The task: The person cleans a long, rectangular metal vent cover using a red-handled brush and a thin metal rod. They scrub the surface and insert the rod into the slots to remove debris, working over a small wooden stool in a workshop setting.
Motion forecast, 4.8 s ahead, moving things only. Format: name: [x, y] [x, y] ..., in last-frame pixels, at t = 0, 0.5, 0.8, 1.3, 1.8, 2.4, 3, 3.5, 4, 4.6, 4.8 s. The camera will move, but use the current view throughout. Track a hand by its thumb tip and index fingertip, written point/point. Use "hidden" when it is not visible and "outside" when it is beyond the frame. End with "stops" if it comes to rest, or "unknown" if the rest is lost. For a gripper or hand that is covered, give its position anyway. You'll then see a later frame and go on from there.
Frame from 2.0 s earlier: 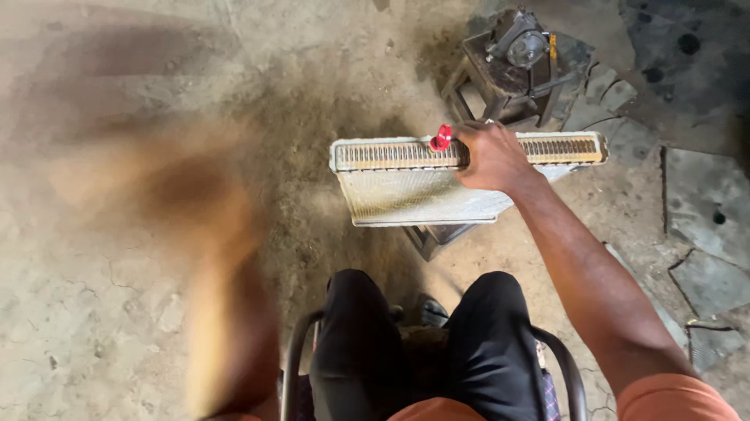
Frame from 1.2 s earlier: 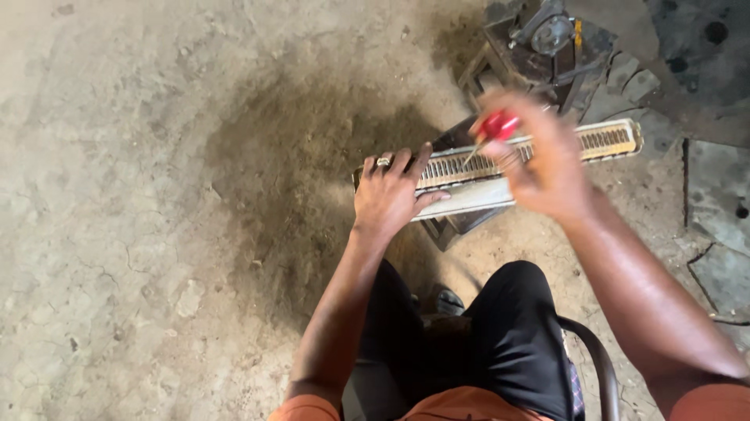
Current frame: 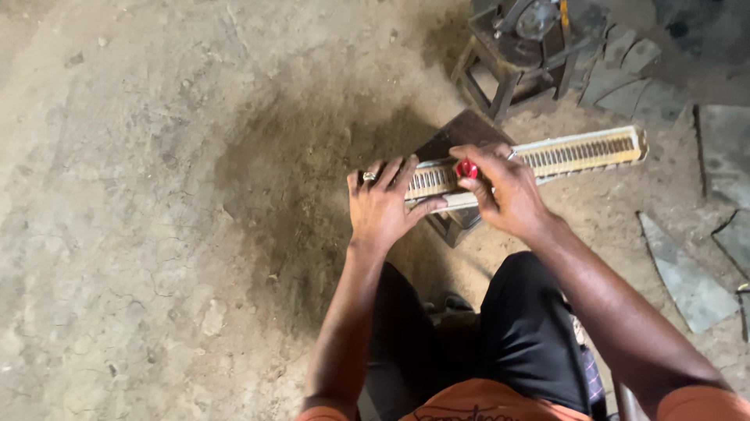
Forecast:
thin metal rod with red ring handle: [466, 170] [474, 178] [474, 174] [472, 172] [491, 154] [471, 173] [485, 164] [525, 135] [580, 110] [561, 108] [566, 108]
left hand: [442, 209]/[412, 163] [429, 209]/[380, 169] [420, 211]/[370, 169] [418, 211]/[372, 173] [418, 210]/[372, 172] [417, 209]/[372, 174] [419, 210]/[372, 173] stops
right hand: [466, 184]/[457, 156] [470, 189]/[470, 159] [465, 188]/[467, 155] [469, 178]/[464, 152] [479, 161]/[483, 133] [463, 185]/[466, 153] [474, 171]/[473, 140] [541, 143]/[561, 102] [724, 15]/[655, 44] [692, 6]/[634, 44] [713, 9]/[648, 44]

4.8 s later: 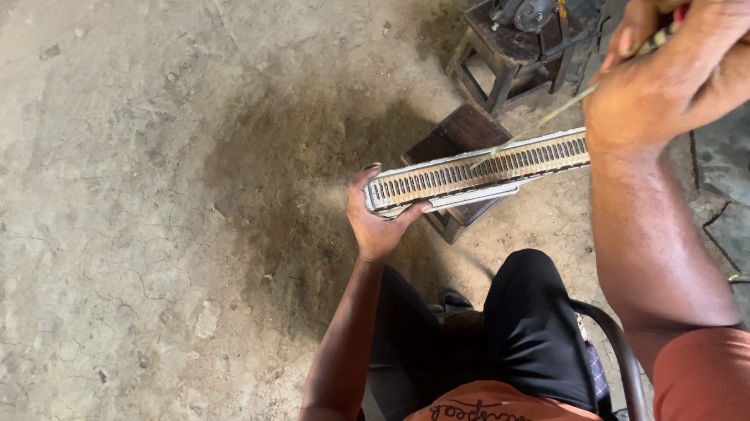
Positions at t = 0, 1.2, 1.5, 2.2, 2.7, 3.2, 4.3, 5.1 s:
thin metal rod with red ring handle: [579, 97] [583, 97] [568, 103] [484, 154] [551, 121] [478, 156] [495, 150] [567, 101]
right hand: outside/[665, 30] outside/[654, 36] [701, 7]/[634, 24] [470, 150]/[476, 138] [532, 107]/[541, 102] [472, 154]/[474, 143] [474, 164]/[487, 114] [712, 17]/[683, 14]

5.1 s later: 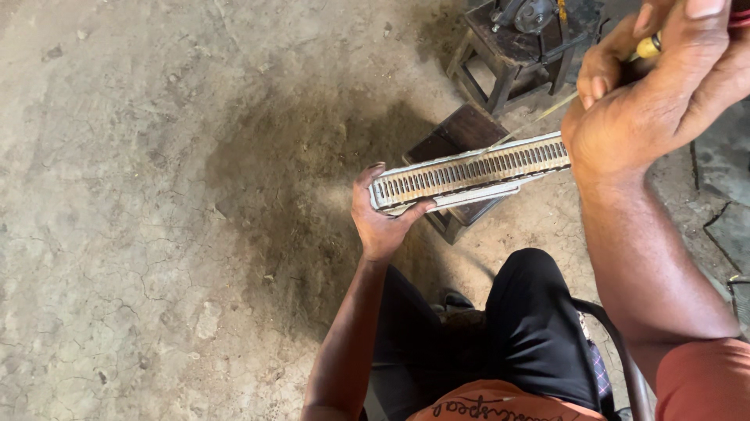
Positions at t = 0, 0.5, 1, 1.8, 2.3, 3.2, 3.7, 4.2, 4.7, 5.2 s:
thin metal rod with red ring handle: [568, 99] [571, 102] [567, 108] [503, 122] [504, 145] [483, 160] [526, 129] [484, 159] [524, 134] [485, 160]
right hand: [710, 18]/[681, 15] [707, 19]/[670, 32] [702, 27]/[699, 2] [482, 118]/[492, 112] [480, 140]/[491, 134] [465, 161]/[474, 158] [508, 111]/[519, 135] [470, 148]/[478, 156] [505, 114]/[522, 144] [473, 152]/[480, 158]

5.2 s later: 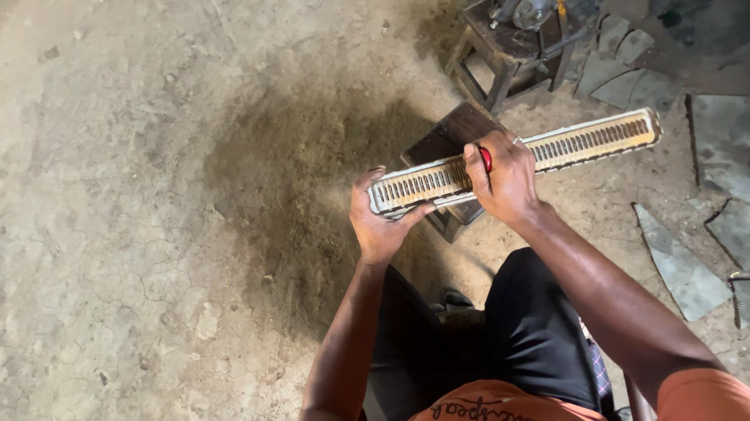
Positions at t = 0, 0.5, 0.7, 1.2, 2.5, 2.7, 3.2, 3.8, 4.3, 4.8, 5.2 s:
long slotted metal vent cover: [513, 163] [499, 166] [498, 162] [496, 162] [501, 165] [504, 163] [503, 162] [503, 164] [506, 164] [492, 166] [506, 165]
thin metal rod with red ring handle: [484, 159] [506, 135] [465, 159] [502, 126] [563, 103] [597, 107] [573, 101] [581, 98] [576, 99] [531, 99] [468, 161]
left hand: [431, 209]/[382, 173] [413, 210]/[365, 178] [415, 208]/[364, 175] [417, 208]/[367, 177] [423, 211]/[372, 179] stops
right hand: [472, 150]/[479, 156] [483, 118]/[497, 140] [449, 145]/[462, 157] [521, 83]/[521, 114] outside/[634, 46] outside/[673, 46] [711, 6]/[641, 47] outside/[659, 21] outside/[659, 26] [502, 81]/[498, 103] [448, 153]/[459, 158]

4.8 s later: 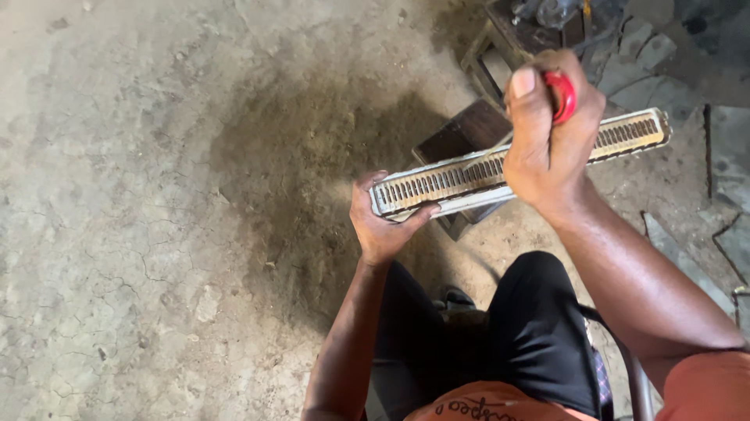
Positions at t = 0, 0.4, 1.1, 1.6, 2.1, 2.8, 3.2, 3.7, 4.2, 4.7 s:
long slotted metal vent cover: [504, 167] [518, 167] stops
thin metal rod with red ring handle: [553, 101] [480, 161] [491, 153] [524, 136] [486, 170] [489, 168] [539, 127] [619, 120] [616, 122] [615, 124]
right hand: [525, 80]/[518, 103] [460, 152]/[471, 157] [470, 138]/[481, 158] [541, 93]/[549, 118] [468, 155]/[481, 174] [467, 151]/[479, 173] [566, 83]/[570, 85] outside/[712, 43] outside/[700, 53] [747, 47]/[691, 58]

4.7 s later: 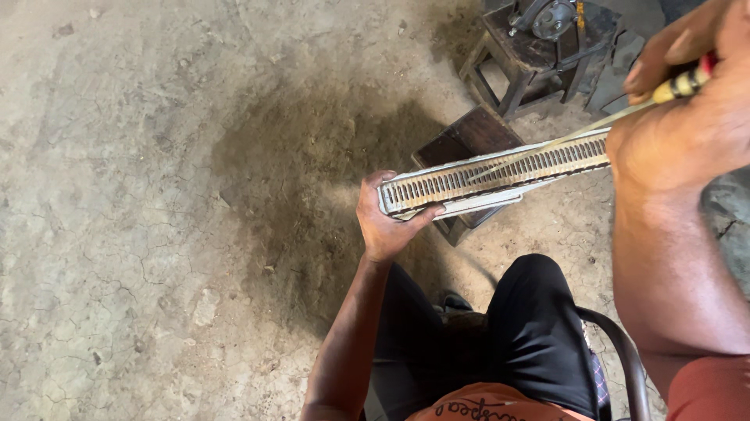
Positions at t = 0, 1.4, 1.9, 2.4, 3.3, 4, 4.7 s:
thin metal rod with red ring handle: [609, 119] [537, 131] [483, 167] [502, 158] [493, 168] [616, 131] [597, 145]
right hand: [732, 46]/[681, 56] [521, 117]/[513, 130] [463, 153]/[474, 168] [478, 143]/[494, 168] [470, 153]/[488, 176] [692, 75]/[701, 67] [668, 99]/[621, 88]

